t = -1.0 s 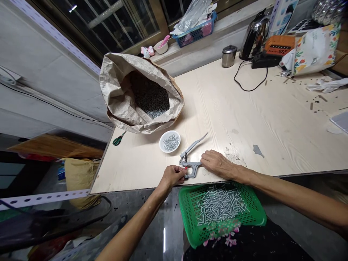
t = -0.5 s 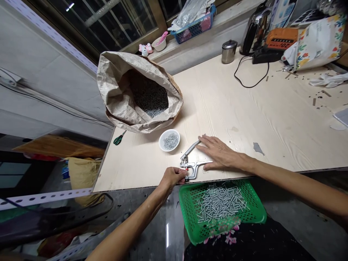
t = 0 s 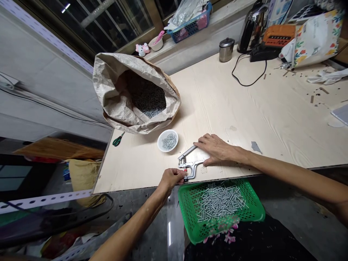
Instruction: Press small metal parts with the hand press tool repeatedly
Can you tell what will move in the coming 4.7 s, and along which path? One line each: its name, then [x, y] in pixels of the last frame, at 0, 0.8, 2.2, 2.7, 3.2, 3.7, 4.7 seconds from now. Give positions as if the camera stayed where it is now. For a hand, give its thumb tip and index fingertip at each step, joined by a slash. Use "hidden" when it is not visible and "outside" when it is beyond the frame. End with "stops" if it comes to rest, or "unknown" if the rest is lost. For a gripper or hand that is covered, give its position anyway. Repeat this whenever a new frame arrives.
silver hand press pliers: [192, 164] [199, 158] [188, 161] stops
small metal pin: hidden hidden hidden hidden [166, 147] [179, 163] [180, 165]
left hand: [191, 171]/[185, 175] [202, 161]/[201, 156] [179, 166]/[181, 171] [166, 146]/[167, 148] [166, 146]/[167, 149] [179, 161]/[180, 164] [182, 167]/[178, 173]
right hand: [204, 165]/[195, 147] [205, 157]/[206, 156] [205, 138]/[201, 141] [205, 138]/[201, 140] [201, 141]/[199, 141] [198, 159]/[199, 160] [201, 158]/[201, 162]

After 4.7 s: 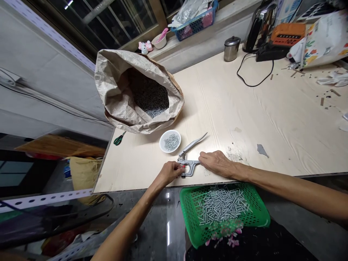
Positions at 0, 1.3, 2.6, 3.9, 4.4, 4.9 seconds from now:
small metal pin: [183, 167] [184, 174] [183, 174] hidden hidden hidden
left hand: [185, 169]/[181, 175] [187, 172]/[184, 173] [183, 171]/[179, 177] [170, 141]/[170, 140] [181, 164]/[179, 162] [184, 166]/[182, 167]
right hand: [205, 159]/[204, 163] [208, 166]/[200, 152] [201, 164]/[201, 163] [200, 155]/[201, 154] [200, 154]/[202, 155] [201, 157]/[204, 160]

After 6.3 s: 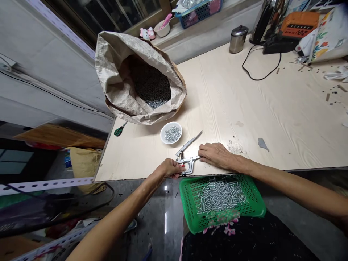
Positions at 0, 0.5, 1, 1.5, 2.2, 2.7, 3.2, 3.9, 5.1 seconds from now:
silver hand press pliers: [190, 159] [191, 159] [196, 156] [193, 148] [189, 154] stops
small metal pin: hidden hidden hidden hidden hidden hidden hidden [176, 154] [182, 161]
left hand: [190, 168]/[179, 172] [190, 168]/[180, 172] [201, 159]/[202, 144] [201, 154]/[203, 149] [181, 156]/[177, 159] [195, 173]/[194, 177] [168, 137]/[171, 139] [177, 153]/[177, 154] [187, 160]/[184, 163]
right hand: [200, 159]/[201, 156] [205, 161]/[195, 140] [207, 161]/[201, 146] [206, 152]/[205, 143] [208, 130]/[206, 134] [208, 130]/[206, 135] [208, 131]/[205, 134] [197, 155]/[199, 155] [198, 153]/[200, 154]

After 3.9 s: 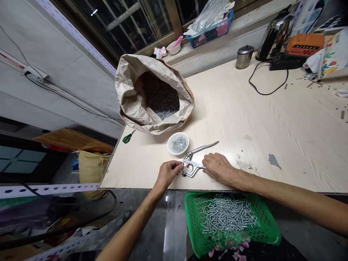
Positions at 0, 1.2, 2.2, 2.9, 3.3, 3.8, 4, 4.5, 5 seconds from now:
silver hand press pliers: [195, 165] [197, 165] [200, 169] [207, 166] [205, 164] [196, 163] [197, 169] stops
small metal pin: [183, 165] [189, 173] [191, 177] hidden hidden hidden hidden hidden hidden
left hand: [184, 164]/[184, 165] [194, 172]/[190, 175] [196, 176]/[191, 180] [212, 169]/[211, 156] [211, 167]/[211, 162] [209, 174]/[208, 171] [190, 170]/[185, 172] [192, 180]/[191, 180] [178, 148]/[179, 150]
right hand: [204, 167]/[206, 167] [206, 165]/[207, 167] [211, 172]/[203, 152] [214, 168]/[211, 159] [213, 166]/[212, 157] [214, 146]/[213, 149] [214, 145]/[213, 149] [214, 146]/[211, 149] [209, 172]/[210, 172]

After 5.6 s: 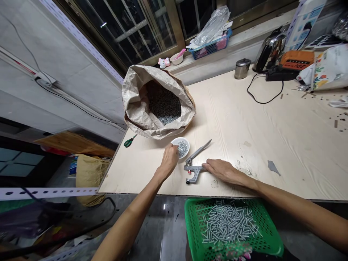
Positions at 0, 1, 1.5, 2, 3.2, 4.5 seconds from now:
silver hand press pliers: [196, 168] [198, 169] [201, 178] [201, 179] [204, 165] [199, 166]
small metal pin: hidden [190, 175] [191, 186] [192, 187] hidden hidden
left hand: [176, 151]/[180, 150] [192, 175]/[189, 179] [197, 187]/[192, 188] [199, 187]/[192, 189] [205, 167]/[204, 160] [195, 174]/[197, 172]
right hand: [203, 164]/[209, 171] [207, 170]/[210, 172] [208, 181]/[204, 159] [214, 183]/[206, 164] [211, 169]/[210, 158] [210, 147]/[209, 149]

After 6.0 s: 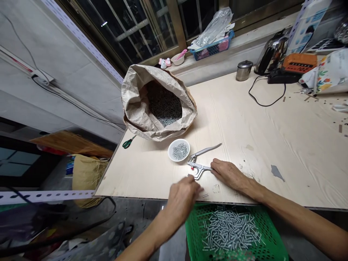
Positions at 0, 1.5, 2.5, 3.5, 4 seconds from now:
silver hand press pliers: [200, 167] [201, 167] [202, 172] stops
small metal pin: hidden [191, 167] [192, 180] stops
left hand: [196, 181]/[195, 186] [191, 167]/[192, 171] [194, 179]/[192, 182] [195, 181]/[192, 185] [194, 180]/[191, 185]
right hand: [213, 168]/[214, 172] [214, 169]/[213, 170] [215, 174]/[215, 175] [216, 180]/[210, 160] [215, 176]/[209, 163]

